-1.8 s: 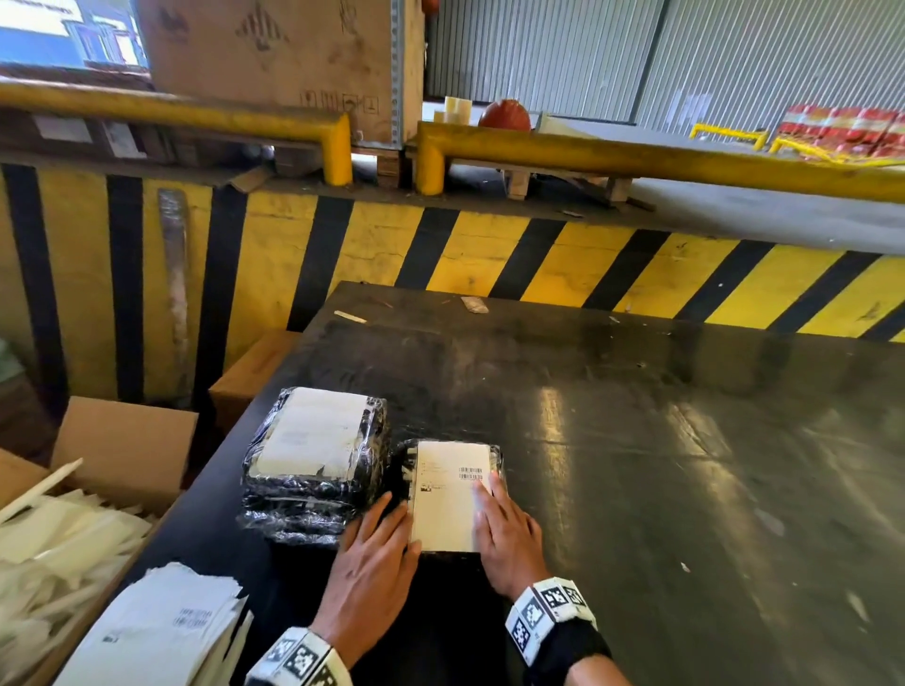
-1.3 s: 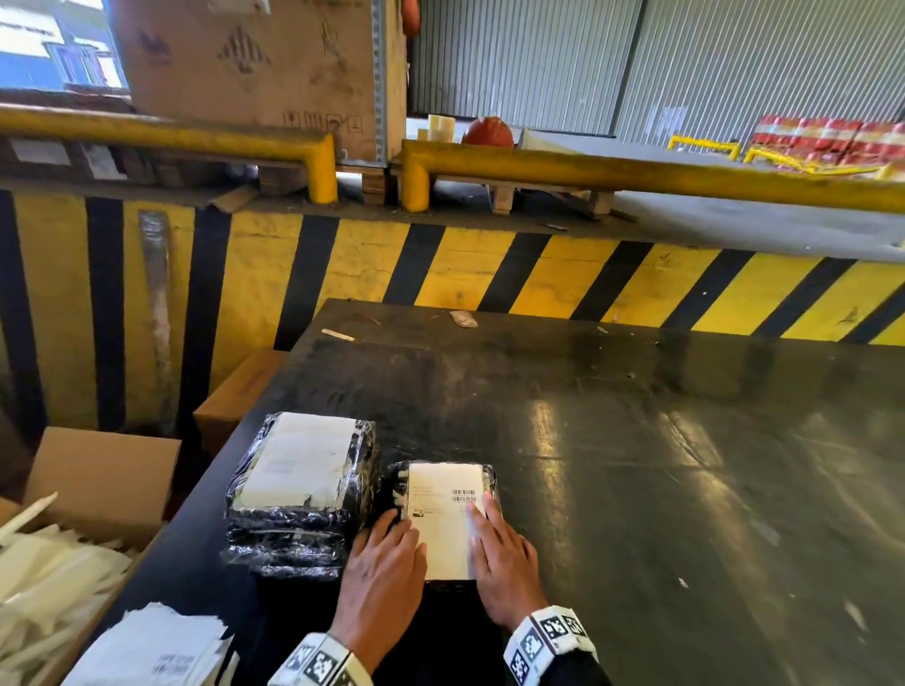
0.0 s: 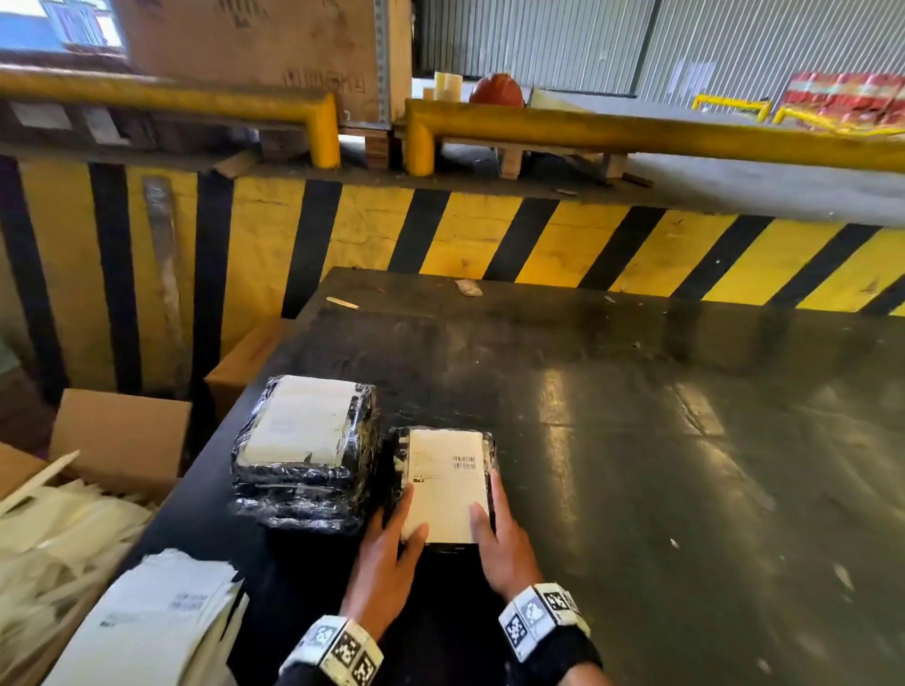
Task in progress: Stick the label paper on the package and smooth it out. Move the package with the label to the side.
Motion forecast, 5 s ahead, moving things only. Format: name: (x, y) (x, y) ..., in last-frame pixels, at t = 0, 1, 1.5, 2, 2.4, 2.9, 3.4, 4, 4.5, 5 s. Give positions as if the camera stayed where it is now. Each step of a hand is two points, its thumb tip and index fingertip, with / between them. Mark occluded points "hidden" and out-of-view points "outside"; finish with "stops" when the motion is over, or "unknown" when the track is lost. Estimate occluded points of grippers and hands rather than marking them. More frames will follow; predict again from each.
black plastic-wrapped package: (445, 488) outside outside outside stops
white shipping label: (144, 629) (144, 629) (144, 629) (144, 629) (144, 629) (144, 629) (153, 636) (134, 568) (134, 569) (121, 627)
left hand: (425, 526)/(410, 477) outside outside outside outside (75, 664)/(78, 654) (73, 637)/(58, 643) (31, 571)/(57, 563) (54, 561)/(72, 563) (54, 585)/(72, 584)
right hand: (470, 503)/(489, 466) outside outside outside outside/(395, 633) (153, 648)/(175, 605) (166, 640)/(181, 610) (120, 615)/(121, 620) (107, 592)/(106, 595) (55, 585)/(59, 602)

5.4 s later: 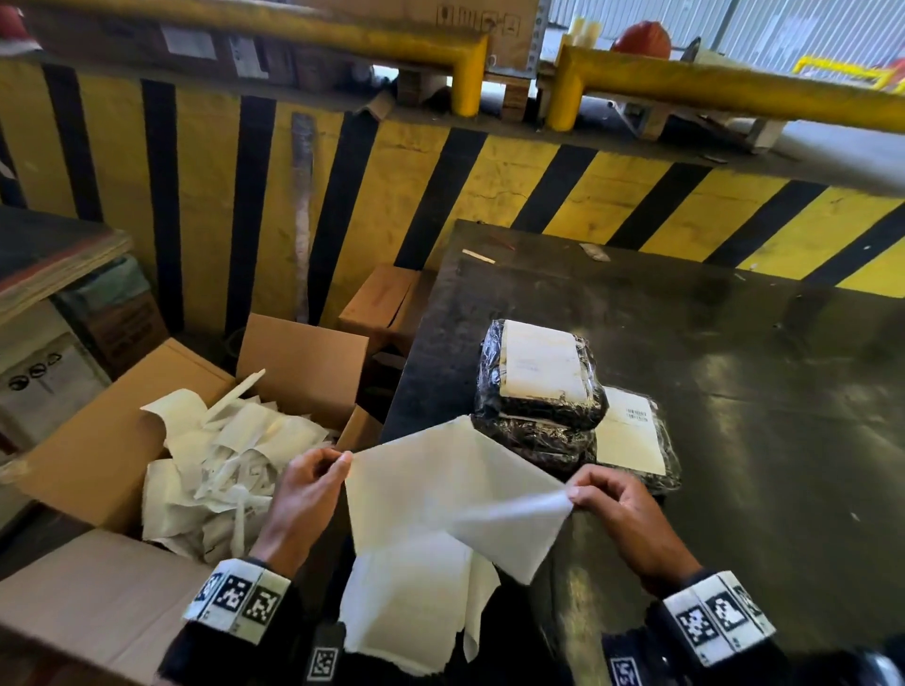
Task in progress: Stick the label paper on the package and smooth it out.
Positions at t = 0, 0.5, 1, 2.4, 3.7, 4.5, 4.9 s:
white shipping label: (403, 488) (412, 463) (459, 495) (668, 458) (668, 502) (655, 505) (658, 509)
white label backing sheet: (512, 502) (534, 550) (492, 581) (522, 562) stops
left hand: (349, 452)/(360, 462) (383, 463)/(388, 466) (420, 494)/(427, 500) (643, 462)/(639, 450) (636, 487)/(639, 514) (623, 501)/(607, 509) (632, 507)/(606, 513)
right hand: (571, 493)/(571, 509) (547, 513)/(550, 530) (498, 568)/(496, 575) (695, 470)/(688, 473) (680, 482)/(684, 498) (669, 500)/(680, 515) (672, 516)/(702, 532)

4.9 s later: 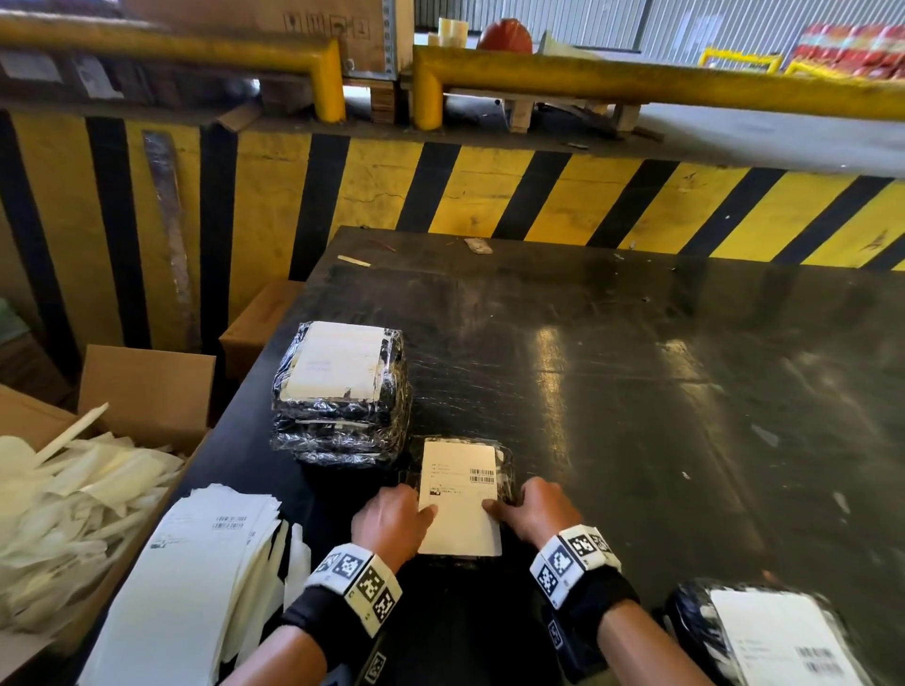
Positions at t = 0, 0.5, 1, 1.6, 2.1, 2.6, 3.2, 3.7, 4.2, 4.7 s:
left hand: (435, 498)/(414, 508) (443, 538)/(413, 478) (448, 543)/(412, 482) (443, 537)/(418, 483) (446, 538)/(418, 484) (441, 539)/(417, 484) (439, 537)/(417, 481) (449, 557)/(441, 499) (400, 589)/(415, 558) (414, 549)/(423, 509)
right hand: (482, 501)/(515, 513) (461, 496)/(477, 459) (435, 547)/(440, 492) (429, 523)/(428, 478) (437, 504)/(433, 461) (462, 546)/(467, 494) (461, 569)/(489, 520) (497, 574)/(504, 566) (478, 524)/(485, 486) (475, 530)/(481, 491)

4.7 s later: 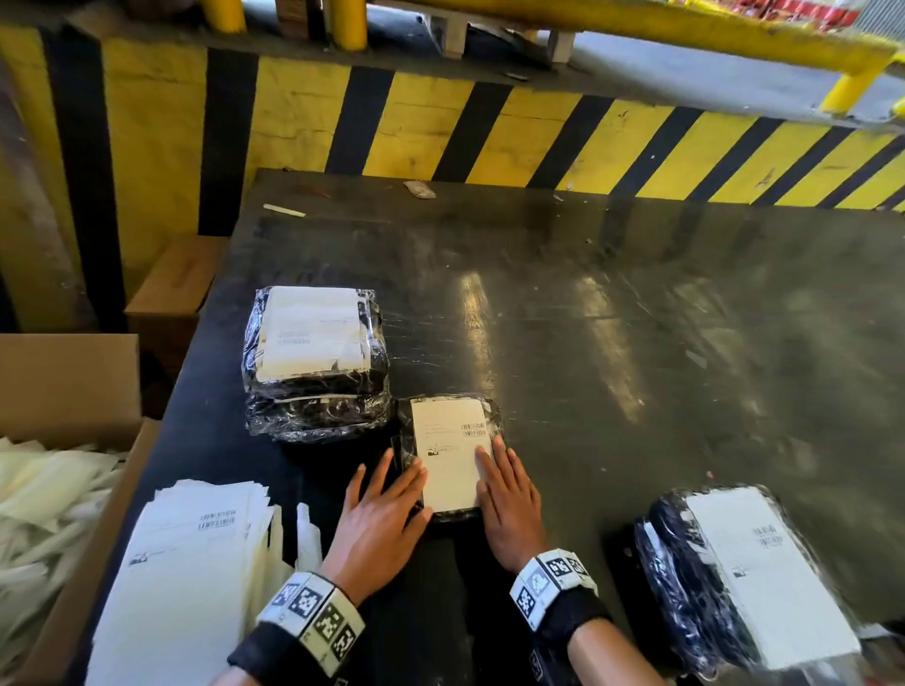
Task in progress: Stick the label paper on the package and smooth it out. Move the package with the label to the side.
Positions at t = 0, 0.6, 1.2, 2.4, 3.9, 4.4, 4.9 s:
black plastic-wrapped package: (451, 457) (451, 457) (454, 455) (563, 490) (686, 503) stops
white shipping label: (451, 453) (451, 453) (459, 451) (663, 541) (900, 599) hidden hidden
left hand: (428, 509)/(424, 469) (432, 461)/(416, 430) (450, 505)/(416, 439) (526, 612)/(508, 570) (538, 622)/(525, 580) (144, 616)/(132, 591) (136, 584)/(112, 593)
right hand: (478, 480)/(477, 444) (483, 482)/(481, 444) (481, 478)/(500, 430) (707, 562)/(702, 494) (617, 592)/(567, 517) (221, 562)/(225, 525) (214, 560)/(212, 534)

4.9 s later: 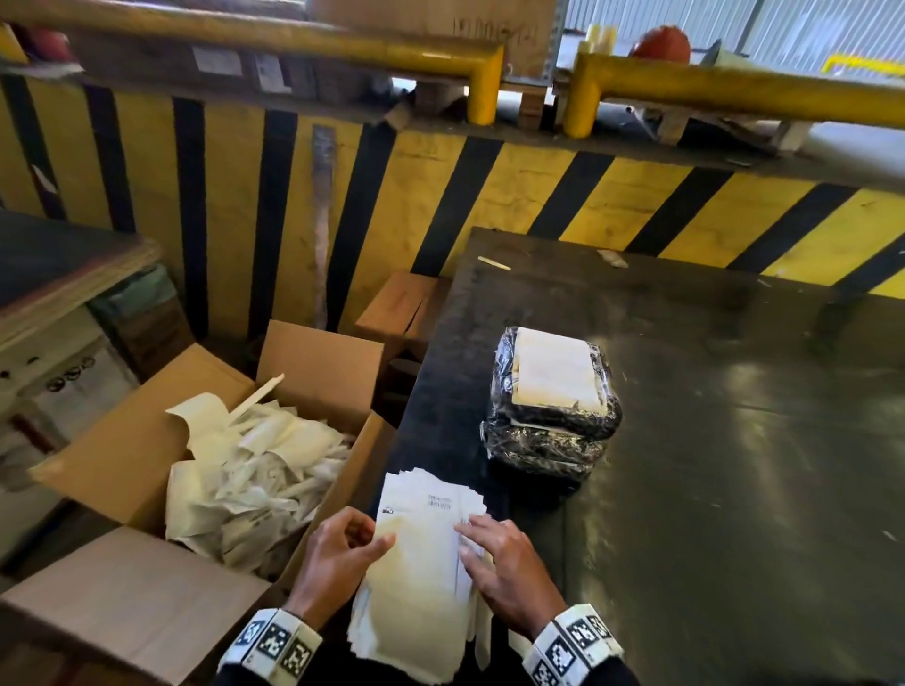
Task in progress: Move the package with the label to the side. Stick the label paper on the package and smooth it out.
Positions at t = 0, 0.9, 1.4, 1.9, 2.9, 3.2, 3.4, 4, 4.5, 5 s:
white shipping label: (421, 554) (427, 497) (429, 510) (417, 508) (428, 487) (394, 486) (363, 470) (386, 477) (464, 471) (481, 447)
white label backing sheet: hidden hidden hidden hidden (472, 507) (484, 500) (492, 487) (496, 593) (504, 608) (504, 608)
left hand: (391, 540)/(375, 540) (386, 485)/(395, 481) (395, 496)/(401, 498) (383, 495)/(390, 497) (377, 471)/(386, 481) (342, 462)/(350, 474) (299, 462)/(307, 476) (368, 473)/(379, 481) (450, 497)/(448, 494) (440, 437)/(439, 431)
right hand: (459, 542)/(450, 520) (477, 543)/(472, 543) (471, 530)/(469, 537) (468, 526)/(457, 528) (520, 505)/(514, 516) (561, 490)/(557, 498) (588, 478)/(587, 492) (501, 585)/(505, 597) (490, 461)/(493, 501) (517, 456)/(509, 453)

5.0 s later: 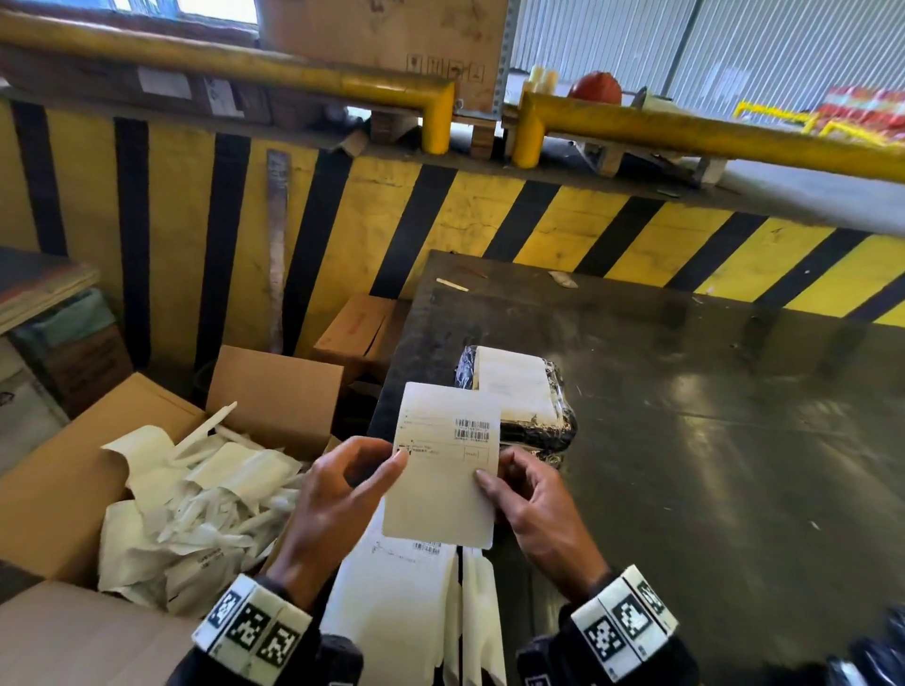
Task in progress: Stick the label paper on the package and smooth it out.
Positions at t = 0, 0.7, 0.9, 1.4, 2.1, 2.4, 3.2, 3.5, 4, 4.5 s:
white shipping label: (444, 464) (519, 381) stops
left hand: (404, 456)/(403, 451) (491, 367)/(487, 381) (490, 369)/(485, 384) (485, 377)/(477, 390) (524, 410)/(486, 366) (520, 410)/(484, 369) (513, 418)/(482, 366) (512, 416)/(474, 361) (515, 416)/(477, 366) (520, 412)/(477, 366)
right hand: (479, 471)/(472, 469) (549, 372)/(549, 397) (544, 377)/(552, 399) (544, 380)/(553, 392) (534, 413)/(525, 397) (517, 376)/(526, 358) (501, 360)/(502, 349) (487, 376)/(474, 365) (514, 363)/(512, 353) (560, 416)/(540, 389)

